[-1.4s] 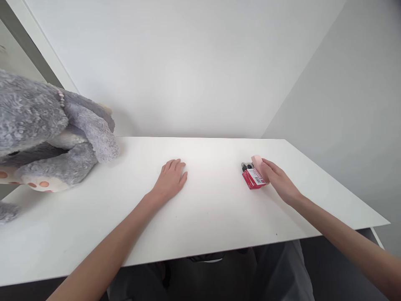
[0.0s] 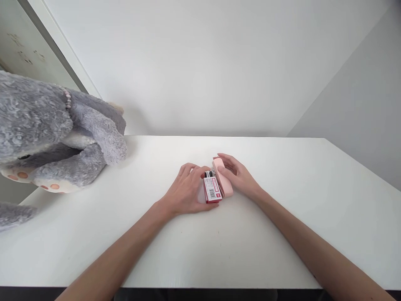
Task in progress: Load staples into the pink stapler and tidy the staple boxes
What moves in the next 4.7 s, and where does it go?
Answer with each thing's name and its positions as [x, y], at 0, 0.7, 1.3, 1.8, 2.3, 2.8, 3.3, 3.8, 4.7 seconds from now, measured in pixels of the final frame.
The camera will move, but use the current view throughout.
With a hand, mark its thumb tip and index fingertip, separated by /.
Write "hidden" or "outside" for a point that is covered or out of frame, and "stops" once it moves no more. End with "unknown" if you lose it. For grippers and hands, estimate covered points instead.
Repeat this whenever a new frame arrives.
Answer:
red and white staple box: [212, 189] [188, 168] [182, 164] [182, 168] [182, 168] [182, 168] [173, 164] [161, 170] [161, 170]
red and white staple box: [212, 200] [192, 177] [174, 168] [164, 162] [150, 175] stops
red and white staple box: [212, 202] [193, 181] [173, 174] [157, 164] [146, 172] [134, 181] stops
black binder clips: [209, 174] [209, 174] [209, 174] [209, 174] [209, 174] [209, 174] [209, 174] [209, 175] [177, 159]
left hand: [216, 204]/[214, 174] [196, 183]/[185, 156] [188, 173]/[174, 153] [173, 162]/[157, 151] [153, 161]/[146, 149] [186, 173]/[182, 161] [178, 167]/[175, 160] [206, 187]/[213, 174] [182, 169]/[177, 155]

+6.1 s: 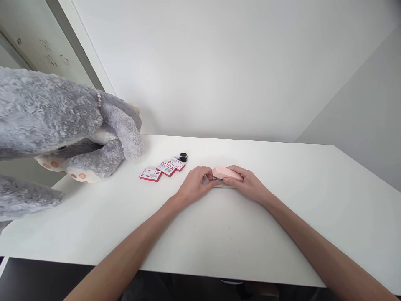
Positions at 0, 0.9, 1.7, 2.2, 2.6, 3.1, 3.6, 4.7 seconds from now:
left hand: [221, 181]/[211, 184] [224, 189]/[216, 188] [220, 187]/[227, 188] [217, 189]/[221, 192] [217, 189]/[219, 188] [203, 172]/[204, 173] [205, 172]/[204, 171] [223, 174]/[218, 178]
right hand: [224, 178]/[221, 175] [226, 175]/[221, 174] [229, 175]/[219, 175] [228, 178]/[219, 177] [230, 175]/[220, 177] [230, 169]/[224, 168] [226, 170]/[224, 159] [222, 179]/[217, 173]

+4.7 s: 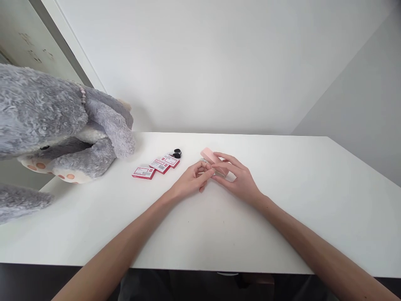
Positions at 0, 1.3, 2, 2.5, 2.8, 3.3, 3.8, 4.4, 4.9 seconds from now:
pink stapler: [216, 163] [204, 157] [187, 147] [191, 146] stops
red and white staple box: [171, 161] [171, 161] [176, 164] [180, 165] [182, 166] [204, 159] [214, 172] [213, 171] [207, 166]
silver strip of staples: hidden [228, 154] [227, 155] [227, 155] [227, 155] [224, 157] [220, 177] [225, 175] [225, 171]
left hand: [216, 170]/[212, 174] [208, 174]/[215, 163] [193, 169]/[191, 148] [188, 165]/[171, 150] [182, 166]/[176, 154] [207, 167]/[200, 149] [222, 184]/[210, 159] [211, 164]/[205, 161] [205, 158]/[202, 157]
right hand: [215, 175]/[210, 169] [228, 156]/[228, 157] [228, 157]/[227, 158] [228, 157]/[226, 158] [228, 156]/[226, 159] [226, 161]/[223, 160] [221, 182]/[216, 179] [229, 176]/[220, 176] [226, 173]/[221, 173]

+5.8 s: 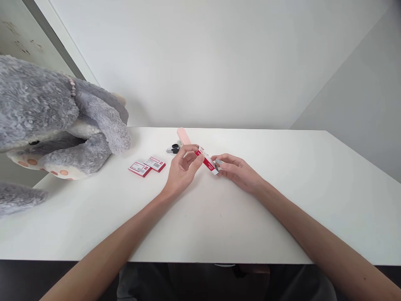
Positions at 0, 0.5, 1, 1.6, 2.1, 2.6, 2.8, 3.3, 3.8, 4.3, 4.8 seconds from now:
red and white staple box: [207, 161] [209, 153] [211, 152] [210, 149] [218, 154] [219, 157] [223, 159] [217, 165] [209, 164] [172, 146] [175, 158]
silver strip of staples: [217, 165] [222, 154] [224, 153] [225, 149] [232, 152] hidden hidden hidden hidden hidden hidden
left hand: [205, 155]/[200, 155] [207, 157]/[198, 159] [207, 158]/[199, 162] [205, 156]/[195, 161] [213, 165]/[203, 166] [214, 168]/[213, 151] [216, 169]/[215, 154] [219, 172]/[217, 159] [217, 176]/[213, 155] [179, 152]/[167, 136] [182, 159]/[173, 138]
right hand: [219, 164]/[215, 163] [220, 157]/[222, 156] [225, 150]/[223, 150] [232, 146]/[224, 145] [233, 145]/[219, 148] [229, 151]/[219, 143] [234, 146]/[218, 144] [227, 154]/[213, 158] [213, 166]/[208, 157] [216, 162]/[213, 158] [215, 165]/[212, 161]

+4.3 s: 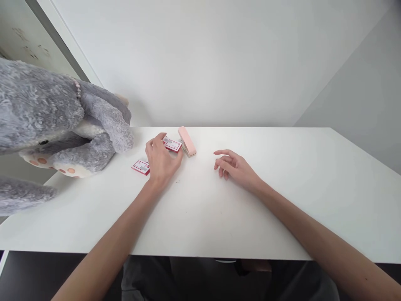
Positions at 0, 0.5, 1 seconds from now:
red and white staple box: [172, 145] [176, 157] [164, 155]
left hand: [180, 150]/[168, 135] [183, 157]/[174, 137] [196, 160]/[198, 142]

